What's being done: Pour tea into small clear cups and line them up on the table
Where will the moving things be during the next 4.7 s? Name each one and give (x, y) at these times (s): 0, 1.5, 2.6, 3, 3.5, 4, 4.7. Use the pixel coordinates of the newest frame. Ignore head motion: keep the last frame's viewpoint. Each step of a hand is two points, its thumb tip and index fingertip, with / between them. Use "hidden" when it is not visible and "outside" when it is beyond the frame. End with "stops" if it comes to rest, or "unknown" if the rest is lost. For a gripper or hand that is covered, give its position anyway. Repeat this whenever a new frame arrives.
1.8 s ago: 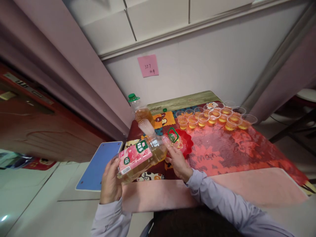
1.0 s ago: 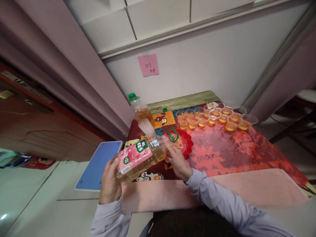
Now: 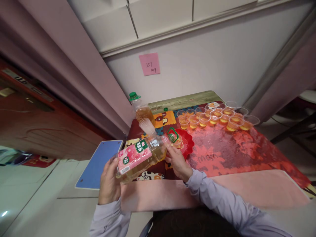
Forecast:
open tea bottle with pink label: (142, 156) (142, 156) (128, 159) (124, 160) (123, 158) stops
small clear plastic cup: (177, 141) (177, 141) (177, 141) (177, 142) (174, 142) (214, 124) (220, 124)
left hand: (121, 157)/(119, 155) (121, 157)/(119, 155) (118, 167)/(126, 159) (115, 167)/(126, 158) (117, 167)/(124, 157) (115, 168)/(123, 156) (114, 169)/(122, 157)
right hand: (167, 143)/(162, 146) (166, 144)/(162, 146) (149, 169)/(146, 159) (174, 145)/(179, 132) (170, 146)/(174, 136) (207, 127)/(214, 121) (216, 123)/(223, 119)

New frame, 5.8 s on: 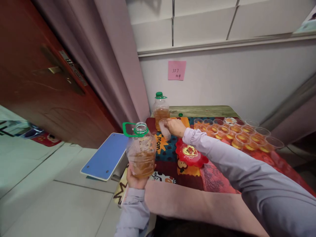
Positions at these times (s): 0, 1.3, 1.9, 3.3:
open tea bottle with pink label: (141, 151) (140, 150) hidden (161, 152)
small clear plastic cup: (163, 125) (193, 145) stops
right hand: (166, 126)/(165, 128) (194, 148)/(193, 149) (177, 155)/(177, 144) (183, 150)/(179, 144)

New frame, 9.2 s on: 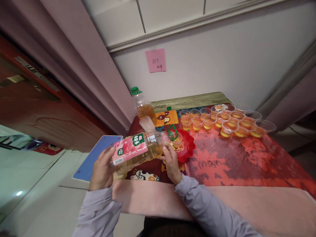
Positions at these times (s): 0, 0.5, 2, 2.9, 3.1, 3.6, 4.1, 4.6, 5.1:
open tea bottle with pink label: (140, 149) (140, 150) (141, 150) (122, 152) (122, 151) (122, 149) (119, 152) (120, 150) (121, 149)
small clear plastic cup: (177, 140) (177, 140) (177, 140) (177, 140) (177, 140) (178, 140) (184, 133) (214, 129) (214, 129)
left hand: (118, 148)/(116, 145) (118, 148)/(116, 145) (119, 148)/(120, 145) (113, 165)/(121, 156) (115, 165)/(122, 156) (115, 164)/(122, 155) (111, 161)/(121, 152) (112, 162)/(120, 152) (113, 163)/(120, 152)
right hand: (164, 146)/(160, 144) (163, 146)/(160, 145) (163, 146)/(160, 144) (148, 165)/(145, 163) (162, 151)/(160, 149) (172, 143)/(177, 133) (178, 136)/(185, 128) (208, 128)/(216, 124) (209, 128)/(217, 123)

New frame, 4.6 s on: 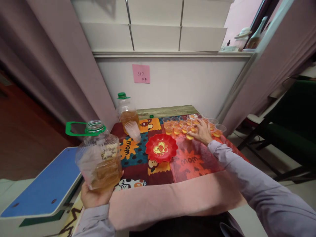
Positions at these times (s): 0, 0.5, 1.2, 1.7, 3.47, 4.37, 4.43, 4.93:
open tea bottle with pink label: (100, 159) (100, 159) (103, 159) (106, 160) hidden (125, 161) (125, 160) (127, 158)
small clear plastic cup: hidden hidden hidden (131, 130) (163, 145) stops
stack of clear plastic cups: (133, 131) (133, 131) (133, 131) (132, 136) (128, 139) stops
left hand: (89, 173)/(100, 161) (88, 176)/(97, 163) (89, 178)/(98, 165) (91, 180)/(101, 167) unknown
right hand: (187, 132)/(192, 129) (187, 133)/(193, 129) (181, 128)/(184, 124) (133, 131)/(131, 130) (167, 155)/(166, 151) (152, 161)/(153, 146) stops

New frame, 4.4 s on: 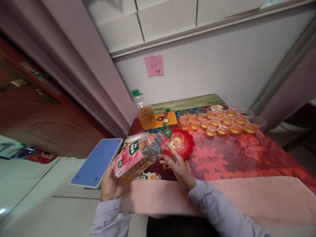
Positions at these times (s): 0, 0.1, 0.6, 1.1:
left hand: (118, 159)/(121, 156) (118, 159)/(121, 155) (119, 154)/(121, 150) (119, 152)/(120, 148)

